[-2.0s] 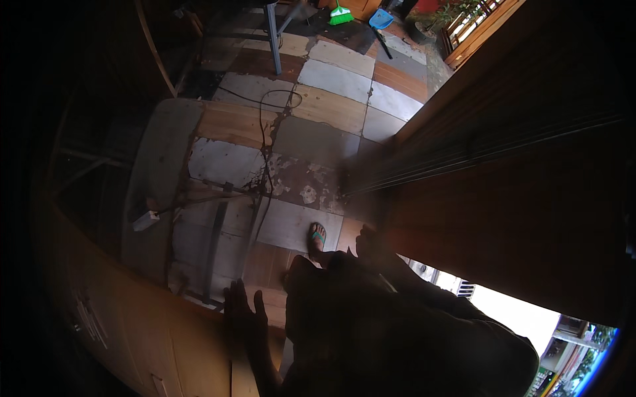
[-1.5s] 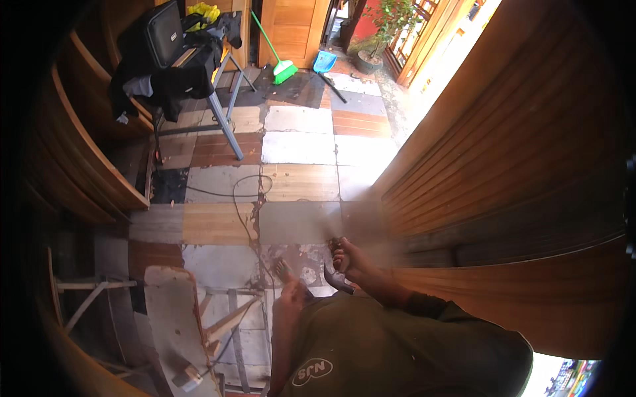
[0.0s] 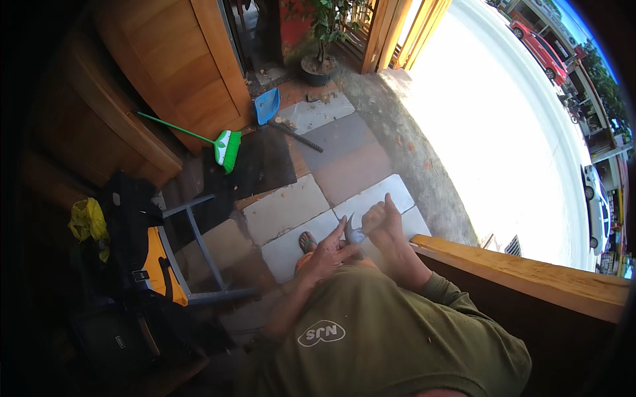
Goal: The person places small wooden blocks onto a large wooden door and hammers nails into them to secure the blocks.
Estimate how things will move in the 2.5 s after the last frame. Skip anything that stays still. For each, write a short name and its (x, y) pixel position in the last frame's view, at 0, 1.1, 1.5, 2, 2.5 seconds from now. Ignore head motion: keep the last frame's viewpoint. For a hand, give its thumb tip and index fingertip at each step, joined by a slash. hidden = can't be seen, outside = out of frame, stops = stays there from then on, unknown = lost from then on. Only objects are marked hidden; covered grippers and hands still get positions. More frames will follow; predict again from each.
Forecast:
claw hammer: (358, 228) (343, 91) (332, 104) (344, 93) (347, 88)
left hand: (356, 244)/(344, 220) (314, 96)/(313, 104) (302, 111)/(298, 119) (309, 106)/(304, 113) (305, 102)/(303, 107)
right hand: (387, 195)/(383, 206) (358, 74)/(361, 78) (345, 96)/(346, 98) stops

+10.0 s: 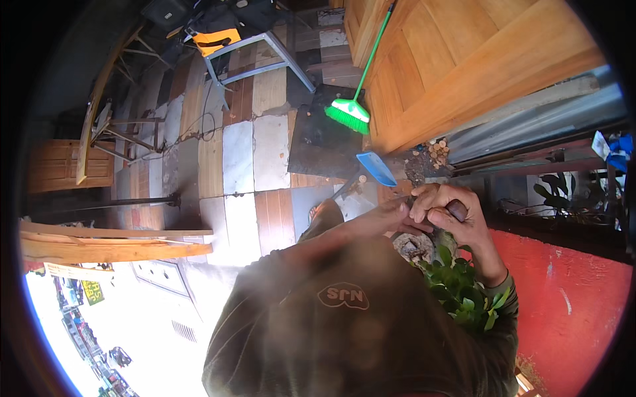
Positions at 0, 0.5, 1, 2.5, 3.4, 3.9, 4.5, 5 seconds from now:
claw hammer: (437, 208) (296, 153) hidden (200, 102) (141, 128) (99, 150) (78, 158) hidden
left hand: (404, 198)/(425, 197) (290, 140)/(301, 145) (239, 131)/(245, 130) (160, 180)/(162, 182) (146, 181)/(150, 183) (129, 183)/(133, 186) (111, 192)/(115, 193) (88, 191)/(92, 189)
right hand: (426, 214)/(436, 213) (298, 165)/(294, 138) (256, 156)/(262, 150) (200, 108)/(202, 105) (142, 127)/(144, 125) (100, 154)/(101, 153) (78, 163)/(81, 160) (87, 188)/(89, 188)

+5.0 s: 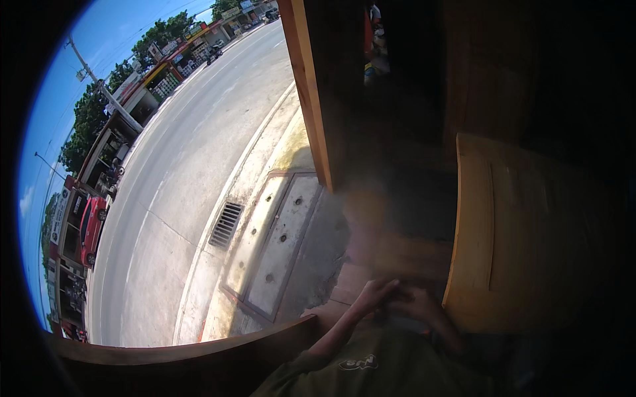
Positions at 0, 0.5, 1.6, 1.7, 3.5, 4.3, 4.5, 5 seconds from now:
claw hammer: hidden hidden (461, 135) (467, 141) (465, 199) (509, 158) (516, 164) (517, 163)
pale flat wooden block: hidden hidden hidden hidden (613, 207) (606, 228) (605, 233) (614, 230)
small wooden block: hidden hidden hidden hidden (605, 212) (612, 263) (618, 256) (617, 248)
yellowish wooden block: hidden hidden hidden hidden (599, 214) (608, 263) (615, 258) (614, 252)
reddish wooden block: hidden hidden hidden hidden (600, 220) (606, 272) (612, 267) (611, 263)
left hand: (393, 280)/(401, 281) (415, 222)/(417, 233) (447, 106)/(455, 118) (449, 108)/(456, 119) (572, 180)/(582, 183) (594, 272)/(595, 284) (601, 273)/(602, 282) (573, 229)/(576, 237)
right hand: (395, 302)/(397, 294) (449, 208)/(443, 216) (453, 138)/(460, 138) (458, 143)/(467, 142) (470, 202)/(466, 195) (512, 162)/(510, 162) (519, 168)/(517, 168) (520, 168)/(518, 168)

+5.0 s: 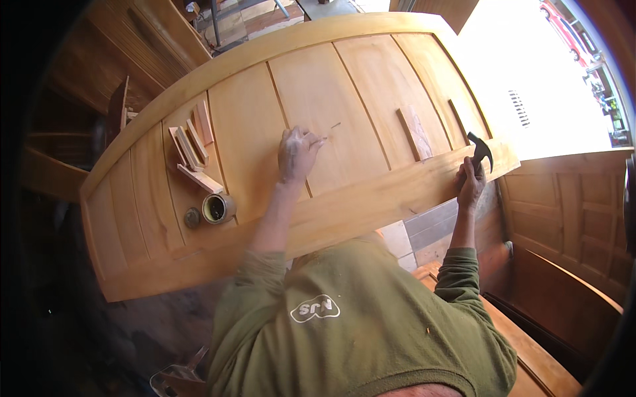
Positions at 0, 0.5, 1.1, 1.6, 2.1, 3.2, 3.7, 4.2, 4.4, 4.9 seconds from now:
few small nails: (327, 133) (326, 130) (331, 126) (319, 122) (320, 124) (158, 214) stops
left hand: (324, 146)/(318, 132) (313, 133)/(309, 133) (332, 130)/(331, 125) (319, 124)/(315, 123) (320, 127)/(316, 126) (158, 208)/(162, 213) (164, 214)/(165, 214) (205, 181)/(206, 185) (196, 185)/(199, 185) (186, 164)/(173, 168)

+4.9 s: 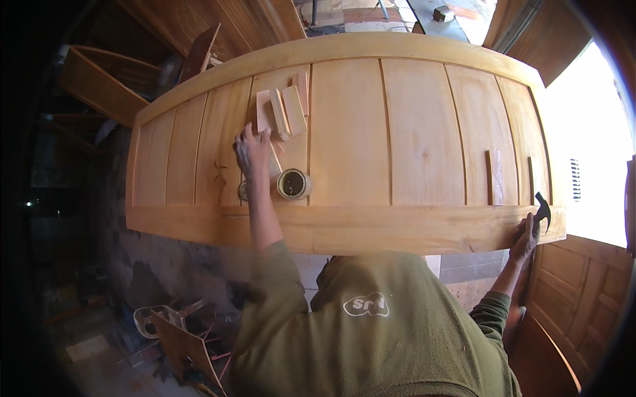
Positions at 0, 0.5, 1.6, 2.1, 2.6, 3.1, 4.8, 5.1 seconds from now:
pinkish flat wooden block: (264, 111) (250, 108) (412, 172) (425, 181) (427, 175) stops
left hand: (266, 129)/(250, 128) (256, 135)/(238, 122) (415, 145)/(413, 129) (429, 154)/(427, 140) (422, 149)/(422, 135) (411, 144)/(406, 129) (432, 154)/(422, 133) (376, 193)/(369, 187)

